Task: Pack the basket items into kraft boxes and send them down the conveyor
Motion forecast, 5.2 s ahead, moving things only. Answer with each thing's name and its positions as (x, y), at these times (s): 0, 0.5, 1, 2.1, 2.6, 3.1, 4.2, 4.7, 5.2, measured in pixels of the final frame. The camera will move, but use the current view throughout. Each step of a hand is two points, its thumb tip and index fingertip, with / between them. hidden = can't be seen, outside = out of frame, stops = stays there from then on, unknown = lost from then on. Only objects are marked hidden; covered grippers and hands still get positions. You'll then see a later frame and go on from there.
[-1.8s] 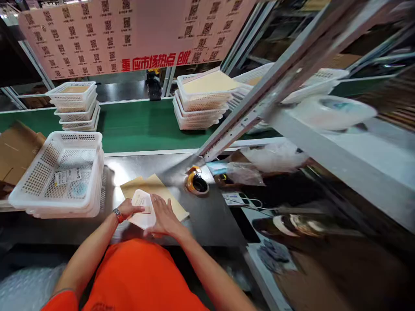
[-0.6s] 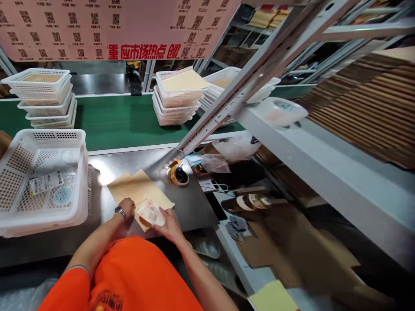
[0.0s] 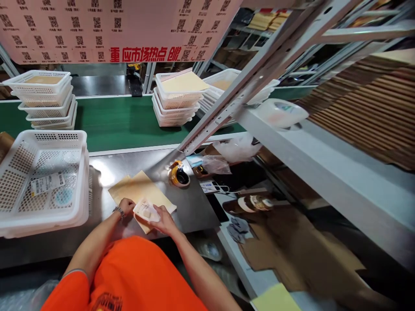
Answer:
small kraft padded envelope: (128, 196) (127, 197) (124, 198) (135, 220) (129, 217) (125, 220) (141, 226) (183, 232) (181, 233)
left hand: (134, 205)/(136, 208) (135, 207)/(137, 209) (139, 209)/(140, 211) (131, 213)/(132, 217) (129, 209)/(134, 210) (122, 215)/(128, 212) (155, 244)/(154, 250) (154, 223)/(152, 206) (156, 219)/(154, 208)

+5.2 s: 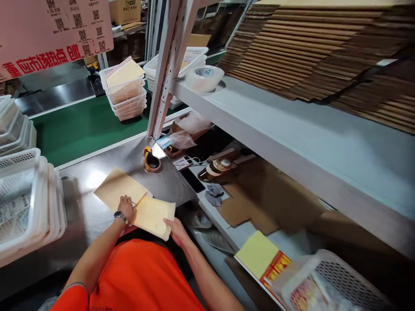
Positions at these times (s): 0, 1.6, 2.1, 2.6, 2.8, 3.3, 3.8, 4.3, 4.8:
large kraft padded envelope: (120, 191) (115, 197) stops
left hand: (135, 209)/(134, 200) (124, 226)/(127, 212) (129, 232)/(126, 214) (122, 222)/(128, 213) (126, 224)/(130, 213) (125, 234)/(126, 220) (113, 223)/(115, 222) (125, 216)/(128, 205) (109, 221)/(107, 206)
right hand: (163, 218)/(161, 217) (136, 205)/(139, 204) (145, 201)/(146, 203) (135, 194)/(135, 195) (133, 202)/(132, 201) (133, 215)/(132, 205) (133, 216)/(132, 207) (141, 182)/(143, 173) (145, 167)/(150, 157)

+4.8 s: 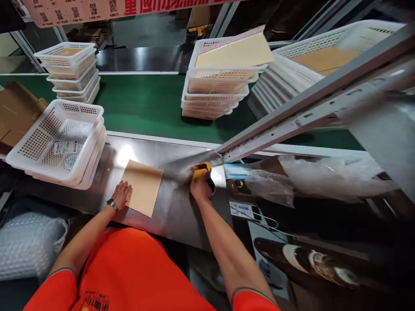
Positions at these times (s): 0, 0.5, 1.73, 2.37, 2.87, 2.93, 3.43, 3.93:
large kraft padded envelope: (141, 187) (138, 184) (140, 184) (141, 186) (148, 200) (148, 203) stops
yellow tape dispenser: (203, 177) (147, 216) (130, 207) (148, 217) (144, 242) (144, 245) (145, 250) (197, 285)
left hand: (125, 200)/(130, 187) (130, 203)/(134, 209) (122, 211)/(123, 194) (125, 206)/(122, 191) (144, 216)/(141, 197) stops
right hand: (193, 179)/(206, 173) (151, 220)/(147, 208) (134, 213)/(131, 199) (154, 227)/(149, 212) unknown

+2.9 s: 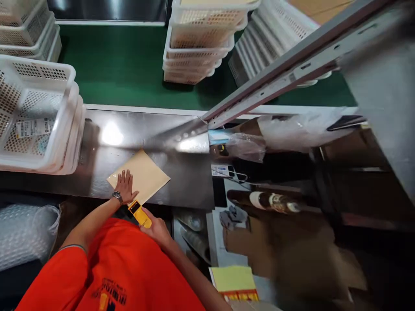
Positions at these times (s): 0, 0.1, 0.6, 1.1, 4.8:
large kraft padded envelope: (139, 177) (140, 179) (139, 181) (139, 181) (140, 157)
yellow tape dispenser: (140, 215) (140, 219) (142, 222) (190, 238) (185, 185)

